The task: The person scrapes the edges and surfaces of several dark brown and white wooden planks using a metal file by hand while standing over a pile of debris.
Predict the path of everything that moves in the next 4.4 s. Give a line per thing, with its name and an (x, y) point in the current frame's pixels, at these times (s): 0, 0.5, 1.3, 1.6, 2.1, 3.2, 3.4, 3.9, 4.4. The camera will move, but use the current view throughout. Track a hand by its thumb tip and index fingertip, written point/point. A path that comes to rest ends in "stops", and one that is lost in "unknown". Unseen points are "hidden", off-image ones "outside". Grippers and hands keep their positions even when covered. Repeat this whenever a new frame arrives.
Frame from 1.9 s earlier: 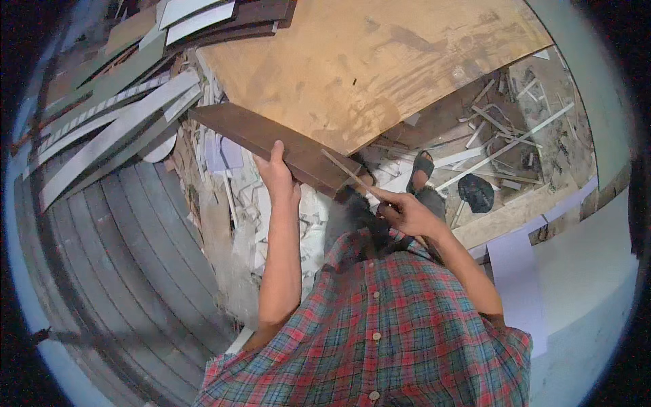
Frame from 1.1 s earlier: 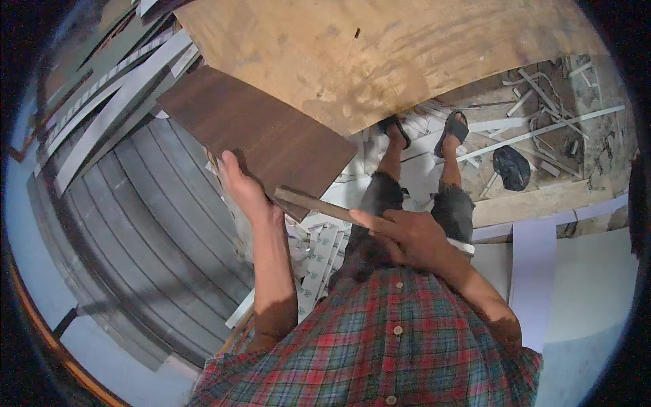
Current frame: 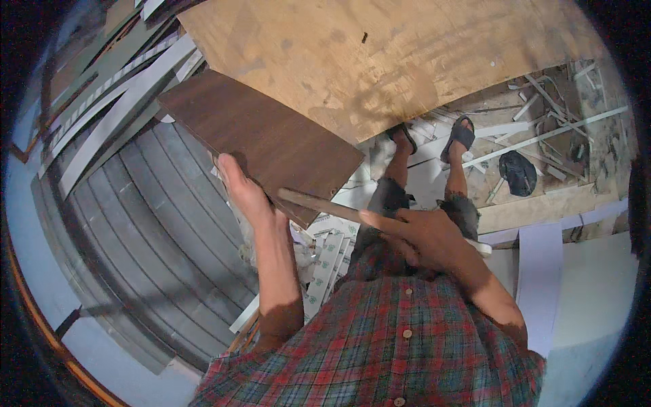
dark brown wooden plank: (260, 140) (261, 140) (260, 140) (263, 141) (260, 140) (259, 138) (257, 135) (258, 133) (285, 110)
long metal file: (360, 217) (363, 209) (372, 180) (362, 170) (365, 169) (369, 223) (372, 226) (394, 195) (421, 172)
left hand: (225, 155)/(233, 138) (220, 154)/(237, 136) (223, 152)/(236, 138) (223, 153)/(238, 138) (217, 156)/(231, 141) (223, 153)/(235, 135) (228, 150)/(237, 134) (235, 152)/(240, 137) (281, 139)/(291, 129)
right hand: (394, 237)/(361, 209) (394, 228)/(368, 201) (400, 203)/(373, 174) (393, 193)/(366, 164) (392, 189)/(368, 165) (403, 259)/(381, 224) (394, 268)/(379, 225) (394, 240)/(394, 192) (422, 205)/(431, 166)

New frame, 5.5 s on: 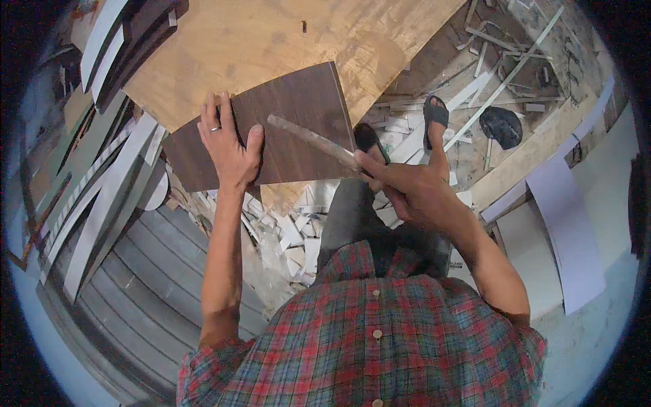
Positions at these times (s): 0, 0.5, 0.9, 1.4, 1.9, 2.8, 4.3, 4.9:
dark brown wooden plank: (264, 134) (266, 132) (266, 133) (266, 135) (255, 137) (192, 104) (259, 120) (279, 131)
long metal file: (354, 162) (357, 165) (366, 163) (415, 136) (434, 140) (445, 90) (429, 118) (411, 140)
right hand: (402, 195)/(367, 154) (400, 195)/(371, 155) (399, 193)/(372, 155) (433, 179)/(426, 135) (438, 181)/(442, 142) (444, 138)/(443, 95) (422, 137)/(428, 117) (397, 155)/(410, 147)

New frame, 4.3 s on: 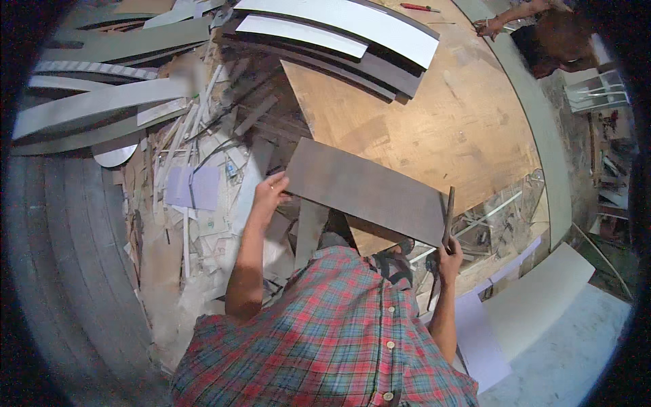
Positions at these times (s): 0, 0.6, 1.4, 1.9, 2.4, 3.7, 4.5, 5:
dark brown wooden plank: (368, 190) (361, 203) (384, 202) (381, 208) (384, 203) stops
long metal file: (447, 236) (433, 244) (414, 291) (392, 275) (405, 264) (421, 238) (425, 246) (430, 250)
left hand: (285, 178)/(286, 174) (281, 205)/(279, 205) (391, 203)/(394, 175) (394, 202)/(397, 179) (392, 186)/(397, 174) (391, 182)/(399, 173) (383, 180)/(391, 169) (384, 181)/(392, 170)
right hand: (440, 243)/(445, 236) (425, 248)/(427, 248) (399, 293)/(415, 290) (388, 295)/(397, 277) (407, 287)/(410, 266) (419, 262)/(427, 241) (422, 270)/(428, 250) (428, 273)/(434, 253)

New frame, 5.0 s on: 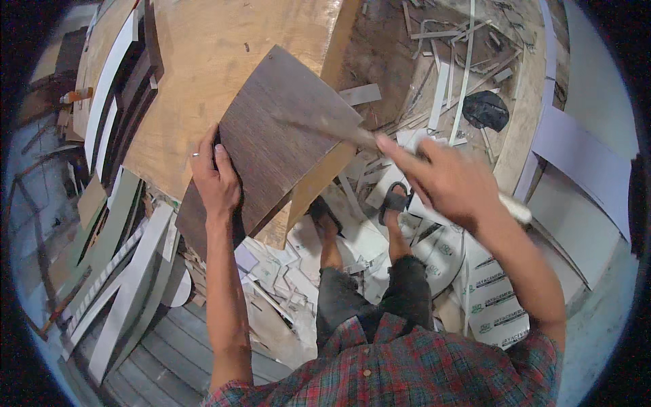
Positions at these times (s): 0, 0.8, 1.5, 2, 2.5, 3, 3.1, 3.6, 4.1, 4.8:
dark brown wooden plank: (267, 150) (254, 159) (264, 169) (288, 166) (293, 160) (293, 158) (293, 157) (293, 157) (291, 156) (286, 155)
long metal file: (374, 142) (482, 208) (339, 238) (348, 210) (391, 186) (346, 134) (370, 117) (350, 109) (346, 141) (376, 173)
left hand: (219, 147)/(217, 126) (336, 294)/(338, 280) (255, 179)/(239, 133) (267, 163)/(247, 125) (283, 135)/(260, 89) (283, 138)/(259, 91) (281, 138)/(257, 91) (280, 139)/(253, 92) (275, 133)/(250, 91) (260, 126)/(244, 89)
right hand: (417, 176)/(383, 141) (480, 200)/(480, 187) (316, 268)/(345, 245) (322, 230)/(362, 202) (398, 222)/(402, 183) (374, 171)/(364, 133) (395, 159)/(382, 121) (383, 144)/(365, 112) (370, 180)/(358, 140) (387, 210)/(384, 170)

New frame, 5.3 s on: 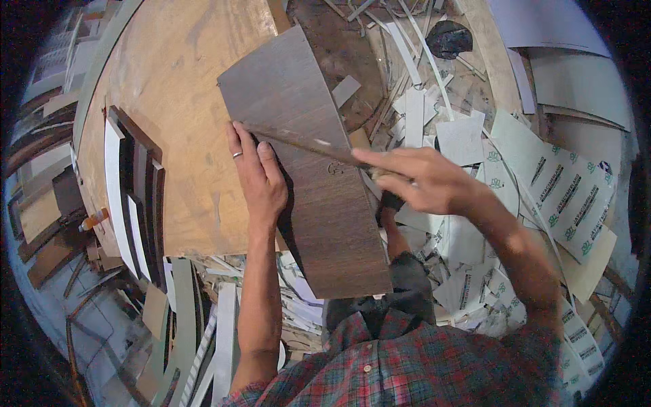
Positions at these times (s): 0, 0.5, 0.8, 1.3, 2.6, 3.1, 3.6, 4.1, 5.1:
long metal file: (352, 160) (361, 180) (359, 188) (396, 201) (422, 215) (378, 225) (409, 210) (402, 236) (394, 183)
left hand: (263, 145)/(237, 123) (258, 144)/(234, 124) (258, 144)/(233, 126) (283, 205)/(252, 179) (298, 205)/(262, 178) (289, 202)/(257, 176) (283, 200)/(254, 175) unknown
right hand: (385, 184)/(362, 154) (394, 207)/(372, 178) (392, 216)/(372, 189) (420, 228)/(401, 199) (427, 243)/(418, 211) (413, 246)/(395, 219) (421, 245)/(404, 221) (416, 261)/(403, 234) (422, 210)/(402, 186)

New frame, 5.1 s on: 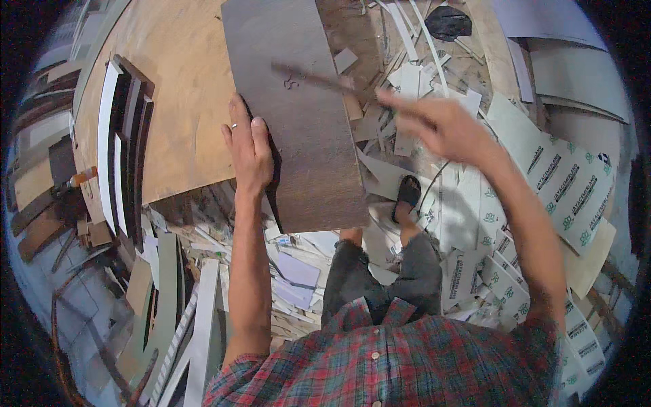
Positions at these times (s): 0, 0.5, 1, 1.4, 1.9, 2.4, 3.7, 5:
dark brown wooden plank: (292, 95) (288, 96) (278, 102) (274, 92) (270, 54) (268, 64) (280, 63) (285, 60)
long metal file: (374, 97) (368, 142) (481, 147) (455, 224) (462, 195) (431, 203) (393, 154) (381, 158)
left hand: (257, 119)/(237, 96) (249, 121)/(231, 99) (361, 244)/(365, 200) (313, 226)/(305, 178) (298, 185)/(304, 135) (300, 186)/(307, 157) (261, 118)/(246, 86) (255, 123)/(247, 84)
right hand: (406, 130)/(383, 98) (413, 152)/(378, 131) (478, 166)/(481, 144) (446, 242)/(454, 222) (454, 219)/(461, 196) (427, 230)/(431, 195) (425, 184)/(407, 147) (398, 195)/(382, 161)

